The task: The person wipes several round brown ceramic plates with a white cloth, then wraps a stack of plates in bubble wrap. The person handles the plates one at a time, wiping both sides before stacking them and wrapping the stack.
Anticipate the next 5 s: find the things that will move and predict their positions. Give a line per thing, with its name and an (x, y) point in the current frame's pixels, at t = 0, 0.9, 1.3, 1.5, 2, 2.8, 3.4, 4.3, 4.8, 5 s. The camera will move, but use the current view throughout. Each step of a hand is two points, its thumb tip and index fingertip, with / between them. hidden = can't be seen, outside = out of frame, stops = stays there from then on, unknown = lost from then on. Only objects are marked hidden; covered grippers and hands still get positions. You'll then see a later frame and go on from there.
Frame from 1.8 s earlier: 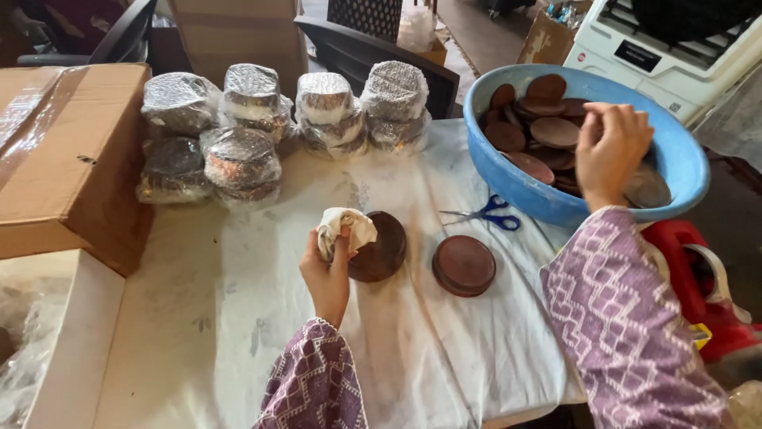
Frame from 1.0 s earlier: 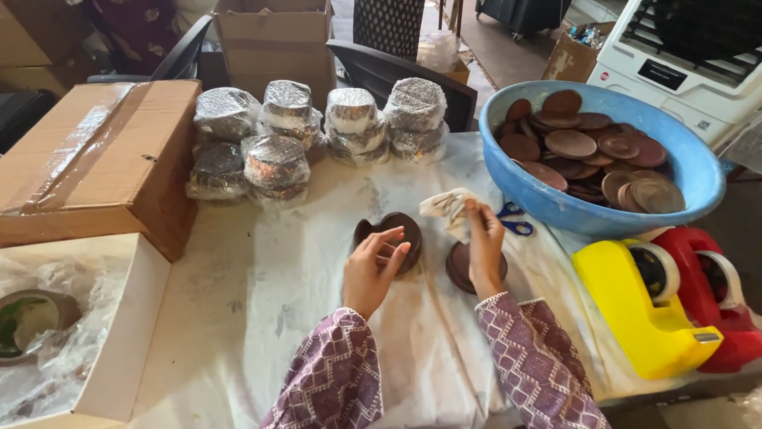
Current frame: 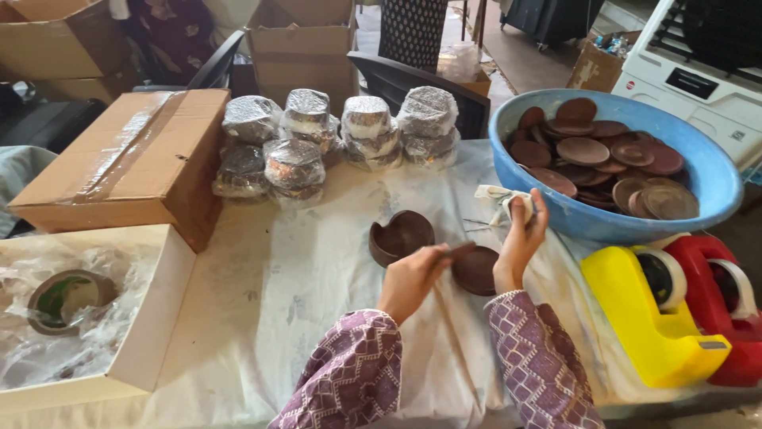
white cloth: (505, 203) (392, 227) (425, 208) (400, 227) (430, 206) (407, 233) (404, 236) (388, 240) (383, 246) (408, 233)
round brown ceramic plate: (454, 253) (410, 215) (413, 225) (410, 219) (423, 223) (396, 237) (397, 240) (383, 227) (393, 231) (395, 234)
left hand: (443, 262)/(445, 251) (371, 220)/(391, 212) (402, 232)/(418, 220) (379, 223)/(398, 212) (409, 236)/(425, 223) (375, 223)/(376, 209) (387, 226)/(404, 207) (344, 211)/(373, 188) (358, 214)/(387, 193) (365, 216)/(389, 195)
right hand: (518, 202)/(524, 196) (394, 265)/(389, 232) (413, 245)/(419, 206) (394, 265)/(394, 225) (418, 236)/(431, 199) (411, 253)/(411, 232) (408, 249)/(405, 218) (401, 263)/(387, 248) (395, 270)/(384, 252) (413, 245)/(405, 220)

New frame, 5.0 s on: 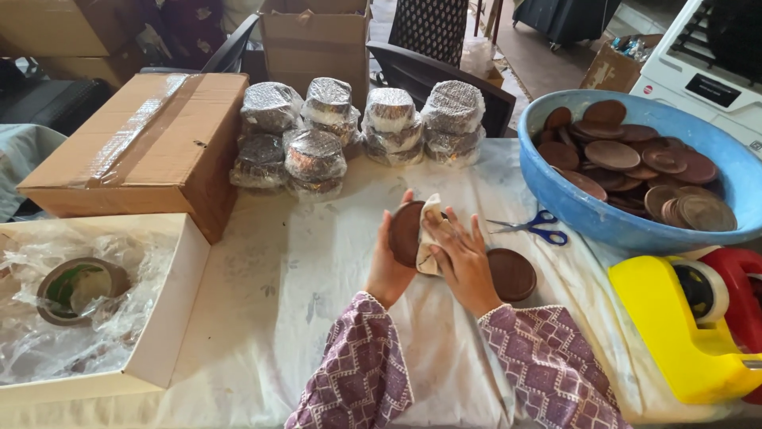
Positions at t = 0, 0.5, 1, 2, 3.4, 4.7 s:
white cloth: (429, 234) (411, 239) (401, 248) stops
round brown ceramic plate: (413, 234) (399, 226) (412, 231) (426, 236) (414, 230) (420, 235)
left hand: (385, 214)/(409, 192) (366, 208)/(393, 186) (372, 212)/(405, 191) (390, 215)/(420, 199) (376, 211)/(407, 191) (385, 218)/(420, 199)
right hand: (433, 246)/(426, 219) (420, 259)/(408, 236) (411, 273)/(400, 250) (414, 266)/(403, 239) (412, 271)/(401, 244) (405, 282)/(397, 255)

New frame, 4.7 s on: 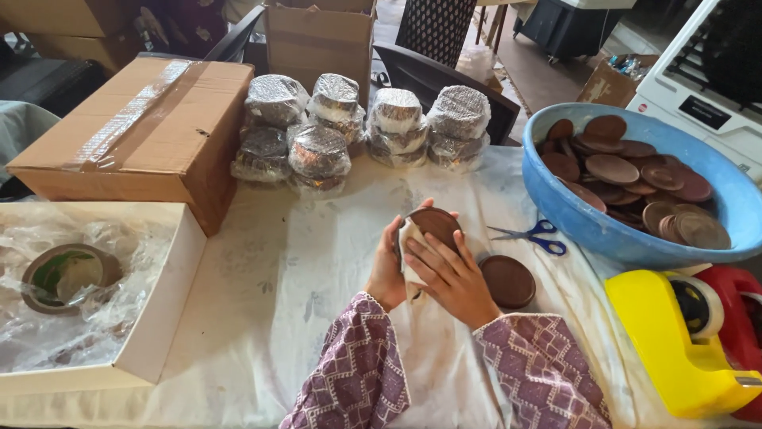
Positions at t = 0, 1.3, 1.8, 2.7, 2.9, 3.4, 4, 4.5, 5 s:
white cloth: (412, 253) (466, 234) (471, 240) (462, 246) (460, 247) (500, 236) (466, 211) (488, 235) (469, 243)
round brown ceramic plate: (431, 235) (452, 239) (440, 232) (451, 233) (438, 231) (450, 242) (472, 238) (449, 232) (433, 236)
left hand: (397, 216)/(433, 199) (471, 275)/(465, 219) (450, 241)/(399, 189) (461, 255)/(452, 207) (452, 246)/(443, 206) (438, 236)/(444, 220) (480, 267)/(469, 216) (453, 245)/(453, 213) (414, 220)/(433, 212)
right hand: (413, 282)/(407, 254) (498, 243)/(464, 222) (481, 229)/(467, 229) (451, 260)/(445, 240) (452, 248)/(445, 241) (481, 229)/(486, 226) (483, 240)/(479, 210) (481, 227)/(473, 230) (455, 242)/(466, 225)

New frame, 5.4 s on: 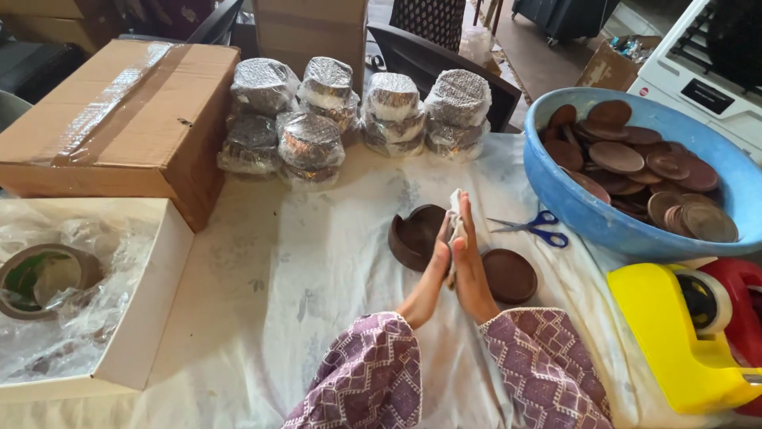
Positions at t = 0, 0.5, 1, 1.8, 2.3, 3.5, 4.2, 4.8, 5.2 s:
white cloth: (455, 229) (460, 251) (489, 233) (454, 239) (471, 243) (471, 233) (483, 245) stops
round brown ceramic plate: (449, 236) (431, 226) (440, 241) (456, 235) (430, 242) (437, 224) (451, 239) stops
left hand: (439, 244)/(448, 215) (456, 256)/(442, 204) (427, 227)/(437, 217) (479, 271)/(466, 211) (418, 219)/(395, 188) (440, 223)/(421, 182) (434, 255)/(457, 238) (447, 271)/(426, 202) (445, 271)/(415, 200)
right hand: (464, 243)/(467, 196) (462, 239)/(440, 239) (468, 232)/(470, 224) (488, 234)/(452, 212) (449, 239)/(449, 231) (454, 231)/(448, 229) (473, 227)/(467, 226) stops

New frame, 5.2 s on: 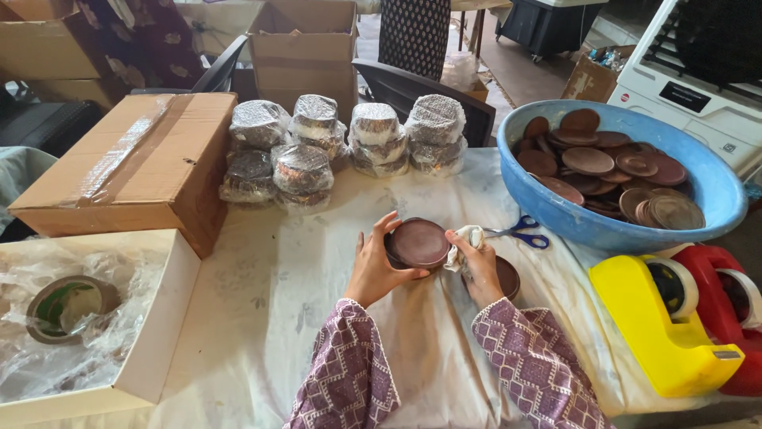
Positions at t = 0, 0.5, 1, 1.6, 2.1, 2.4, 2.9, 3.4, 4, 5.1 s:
white cloth: (463, 244) (449, 249) (495, 247) (505, 249) (481, 243) (479, 246) (488, 234) (440, 231) (415, 231) (405, 246)
round brown ceramic plate: (502, 278) (502, 278) (502, 278) (484, 274) (480, 268) (473, 255) (474, 223) (394, 245) (407, 254) (398, 247)
left hand: (427, 277)/(394, 213) (420, 268)/(393, 218) (387, 231)/(376, 210) (383, 232)/(382, 219) (405, 236)/(405, 220) (400, 234)/(401, 221) (402, 232)/(405, 218) (365, 224)/(398, 209) (387, 230)/(413, 214) (376, 228)/(405, 208)
right hand: (450, 235)/(453, 234) (438, 242)/(440, 234) (471, 250)/(494, 244) (484, 251)/(505, 241) (462, 237)/(478, 233) (457, 263)/(482, 237) (476, 234)/(487, 225) (447, 236)/(459, 229) (417, 252)/(412, 228) (415, 266)/(406, 246)

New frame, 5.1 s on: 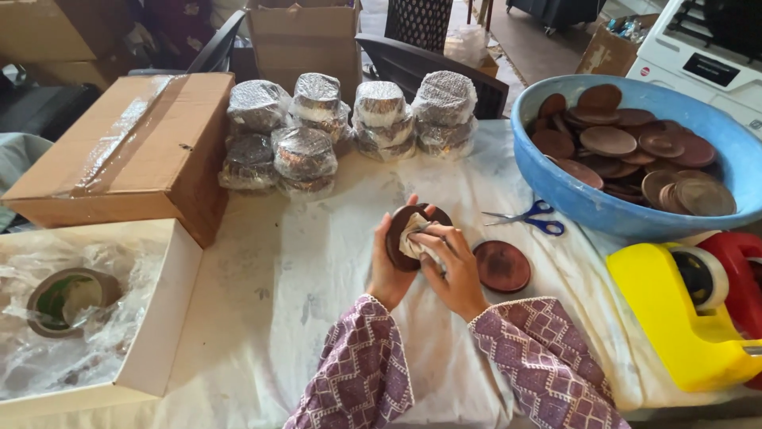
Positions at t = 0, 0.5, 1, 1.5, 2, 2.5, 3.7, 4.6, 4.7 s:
white cloth: (414, 235) (416, 229) (410, 236) (411, 240) (402, 239) (413, 230) (455, 233) (404, 224) (418, 215)
left hand: (384, 216)/(414, 195) (385, 218)/(416, 201) (383, 217)/(412, 197) (397, 222)/(417, 202) (381, 218)/(400, 197) (398, 223)/(424, 208) (407, 222)/(415, 217) (363, 216)/(414, 209) (375, 218)/(422, 210)
right hand: (424, 256)/(415, 235) (419, 250)/(415, 228) (421, 256)/(408, 233) (421, 254)/(414, 231) (410, 259)/(404, 231) (420, 247)/(411, 224) (432, 231)/(433, 219) (392, 259)/(391, 221) (408, 248)/(412, 206)

